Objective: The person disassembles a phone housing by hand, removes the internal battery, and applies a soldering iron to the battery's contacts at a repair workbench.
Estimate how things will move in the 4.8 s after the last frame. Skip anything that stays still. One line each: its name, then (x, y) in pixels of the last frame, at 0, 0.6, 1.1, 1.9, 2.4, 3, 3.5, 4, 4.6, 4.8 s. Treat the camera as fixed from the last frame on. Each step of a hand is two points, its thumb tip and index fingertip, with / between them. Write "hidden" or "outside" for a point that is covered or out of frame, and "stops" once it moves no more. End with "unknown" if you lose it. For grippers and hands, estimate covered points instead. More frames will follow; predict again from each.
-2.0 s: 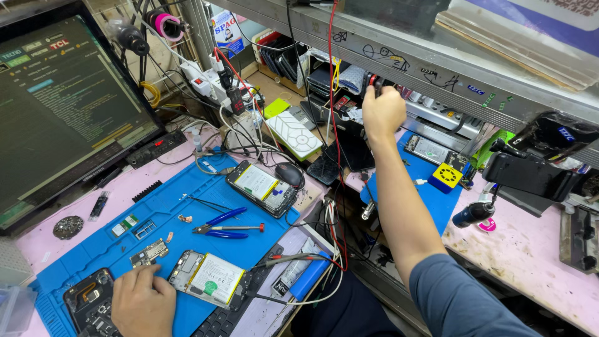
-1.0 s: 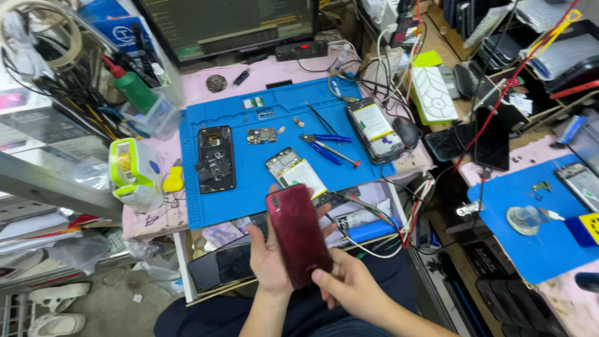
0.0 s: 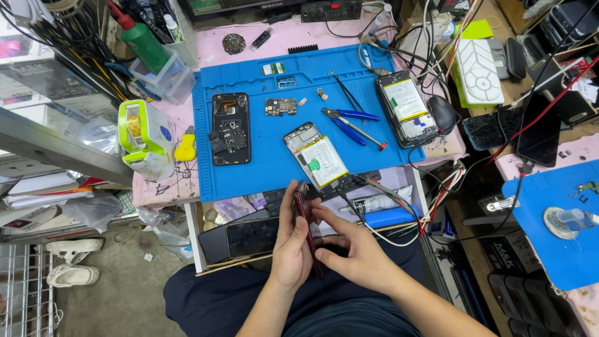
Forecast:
smartphone body with cracked screen: (308, 227) (311, 231) (329, 227) (332, 260) (295, 223) (295, 217) (291, 225) (299, 232) (306, 241) (305, 240)
left hand: (298, 214)/(295, 185) (307, 219)/(289, 188) (302, 221)/(298, 187) (302, 259)/(310, 243) (280, 197)/(291, 188) (279, 192)/(287, 184) (272, 202)/(281, 191) (277, 212)/(292, 206) (281, 214)/(293, 229) (276, 214)/(287, 230)
right hand: (320, 254)/(314, 208) (332, 252)/(315, 214) (340, 225)/(327, 204) (375, 230)/(341, 212) (325, 249)/(314, 214) (327, 251)/(313, 212) (325, 249)/(311, 216) (323, 237)/(319, 203) (326, 235)/(321, 221) (325, 236)/(318, 213)

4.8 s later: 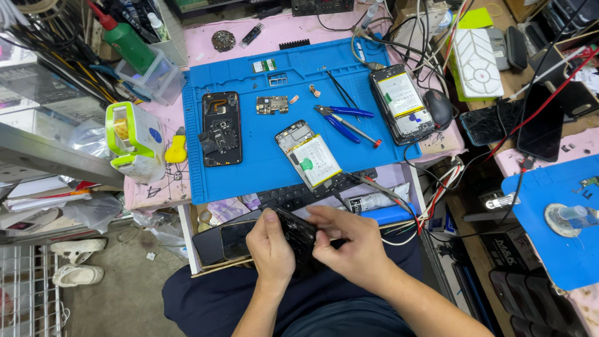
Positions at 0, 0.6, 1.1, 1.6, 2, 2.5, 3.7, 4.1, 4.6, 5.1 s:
smartphone body with cracked screen: (299, 238) (302, 236) (313, 247) (270, 219) (272, 215) (285, 221) (272, 203) (275, 209) (284, 201) (271, 210)
red phone back cover with black inside: hidden hidden hidden (270, 217) (272, 211) (288, 217) (273, 200) (276, 206) (285, 196) (274, 198)
left hand: (270, 212)/(282, 227) (281, 210)/(283, 230) (311, 218)/(303, 208) (231, 196)/(240, 183) (233, 186)/(241, 175) (258, 181)/(262, 175) (230, 175)/(240, 163) (232, 176)/(245, 165) (309, 234)/(252, 162) (291, 239)/(250, 164)
right hand: (320, 234)/(312, 210) (322, 239)/(312, 221) (326, 240)/(309, 223) (317, 254)/(312, 241) (315, 248)/(307, 222) (310, 258)/(299, 226) (313, 241)/(303, 215) (316, 239)/(304, 213) (321, 239)/(313, 214) (316, 239)/(304, 207)

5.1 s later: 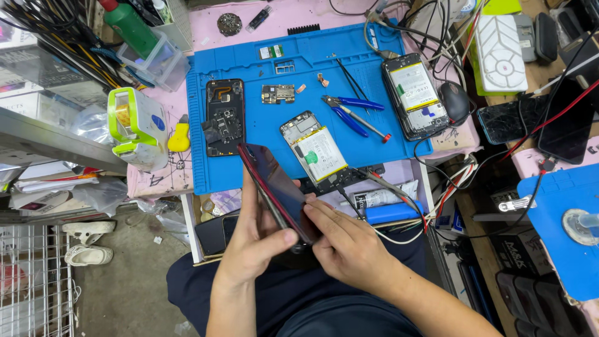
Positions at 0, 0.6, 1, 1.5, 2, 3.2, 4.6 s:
smartphone body with cracked screen: (275, 204) (280, 204) (300, 208) (301, 214) (301, 227) (262, 225) (277, 233)
red phone back cover with black inside: (279, 192) (283, 188) (314, 206) hidden hidden (314, 227) (313, 220)
black motherboard cover plate: hidden hidden hidden hidden hidden (265, 194) (274, 204)
left hand: (295, 236)/(255, 156) (304, 240)/(252, 162) (316, 254)/(292, 175) (319, 254)/(298, 182) (314, 270)/(303, 193) (256, 251)/(256, 196) (285, 241)/(281, 214)
right hand: (320, 236)/(310, 203) (322, 239)/(311, 194) (325, 212)/(315, 173) (319, 211)/(316, 169) (317, 210)/(312, 189) (346, 185)/(335, 178) (321, 208)/(314, 206)

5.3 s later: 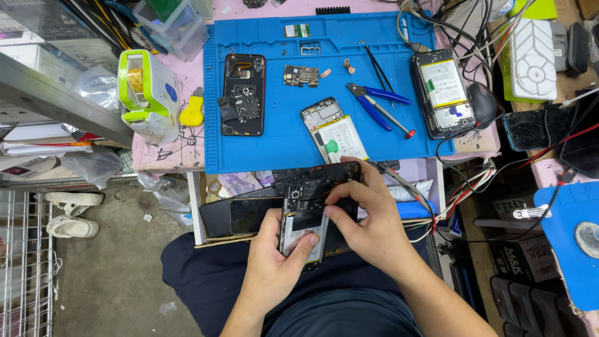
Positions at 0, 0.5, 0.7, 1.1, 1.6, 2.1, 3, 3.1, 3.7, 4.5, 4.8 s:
smartphone body with cracked screen: (304, 223) (287, 218) (251, 210) (266, 215) (254, 207) (306, 231) (316, 237) (316, 237) (315, 237) (272, 231) (276, 227)
red phone back cover with black inside: (337, 206) (324, 204) (329, 225) (310, 215) (334, 216) stops
black motherboard cover plate: (305, 196) (286, 188) (247, 179) (266, 182) (249, 174) (313, 198) (324, 204) (324, 204) (323, 205) (268, 198) (272, 193)
left hand: (315, 236)/(302, 221) (290, 224)/(284, 211) (249, 213)/(243, 198) (263, 216)/(252, 193) (251, 209)/(237, 188) (302, 236)/(294, 207) (311, 242)/(306, 217) (312, 243)/(306, 217) (312, 244)/(304, 217) (267, 224)/(265, 200) (272, 221)/(267, 191)
right hand: (328, 212)/(332, 202) (342, 207)/(343, 200) (340, 214)/(338, 206) (319, 205)/(314, 198) outside (354, 231)/(349, 219) (325, 218)/(345, 191) (327, 218)/(347, 193) (333, 207)/(348, 197) (407, 135)/(411, 125) (414, 121)/(413, 115)

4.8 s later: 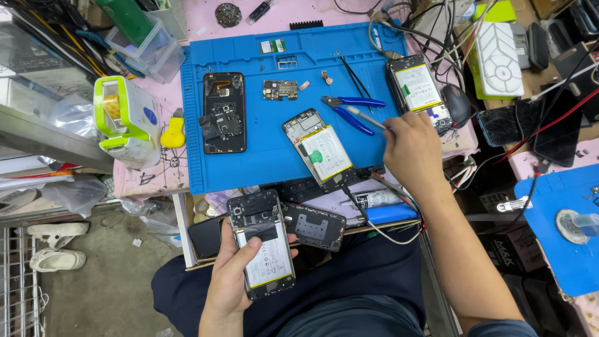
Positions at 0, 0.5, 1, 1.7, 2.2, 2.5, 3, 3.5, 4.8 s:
smartphone body with cracked screen: (261, 243) (280, 240) (282, 240) (287, 244) (284, 244) (280, 242) (284, 242) (286, 242) (304, 249)
silver screwdriver with red cap: (371, 120) (310, 232) (309, 231) (313, 250) (303, 238) (317, 246) (315, 228) (319, 228) (384, 150)
black motherboard cover plate: (255, 210) (274, 211) (277, 211) (283, 215) (282, 216) (277, 215) (281, 214) (284, 214) (304, 212)
left hand: (256, 238)/(251, 208) (280, 235)/(274, 202) (285, 237)/(282, 210) (292, 240)/(281, 208) (287, 240)/(276, 206) (284, 240)/(270, 205) (288, 240)/(274, 205) (291, 239)/(279, 205) (305, 251)/(299, 209)
right hand: (386, 130)/(385, 124) (338, 241)/(339, 223) (334, 242)/(338, 227) (317, 273)/(321, 232) (328, 257)/(308, 242) (326, 248)/(329, 236) (328, 228)/(327, 212) (338, 243)/(313, 227) (350, 200)/(345, 178)

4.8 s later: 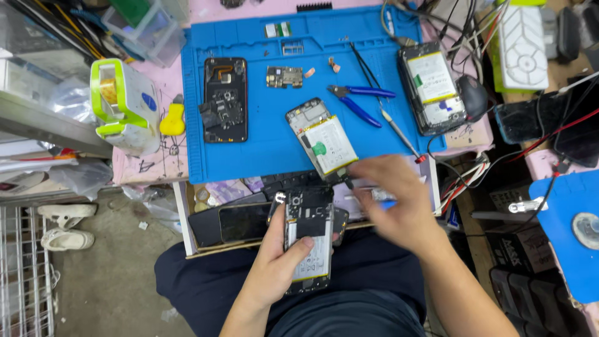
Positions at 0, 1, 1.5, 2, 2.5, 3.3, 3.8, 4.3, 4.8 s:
smartphone body with cracked screen: (310, 240) (312, 253) (311, 251) (313, 247) (314, 246) (312, 248) (248, 238) (279, 234) (305, 221)
black motherboard cover plate: (310, 203) (364, 167) (375, 113) (377, 119) stops
left hand: (311, 242)/(305, 199) (301, 267)/(305, 202) (302, 269)/(303, 199) (304, 268)/(300, 199) (308, 267)/(307, 205) (307, 267)/(298, 208) (248, 247)/(238, 197) (278, 242)/(247, 199) (274, 246)/(251, 203)
right hand: (358, 192)/(354, 169) (382, 169)/(379, 166) (386, 123)/(387, 116) (347, 221)/(348, 209) (327, 236)/(327, 222) (326, 237)/(331, 229) (406, 170)/(409, 160) (311, 267)/(296, 224) (321, 257)/(304, 219)

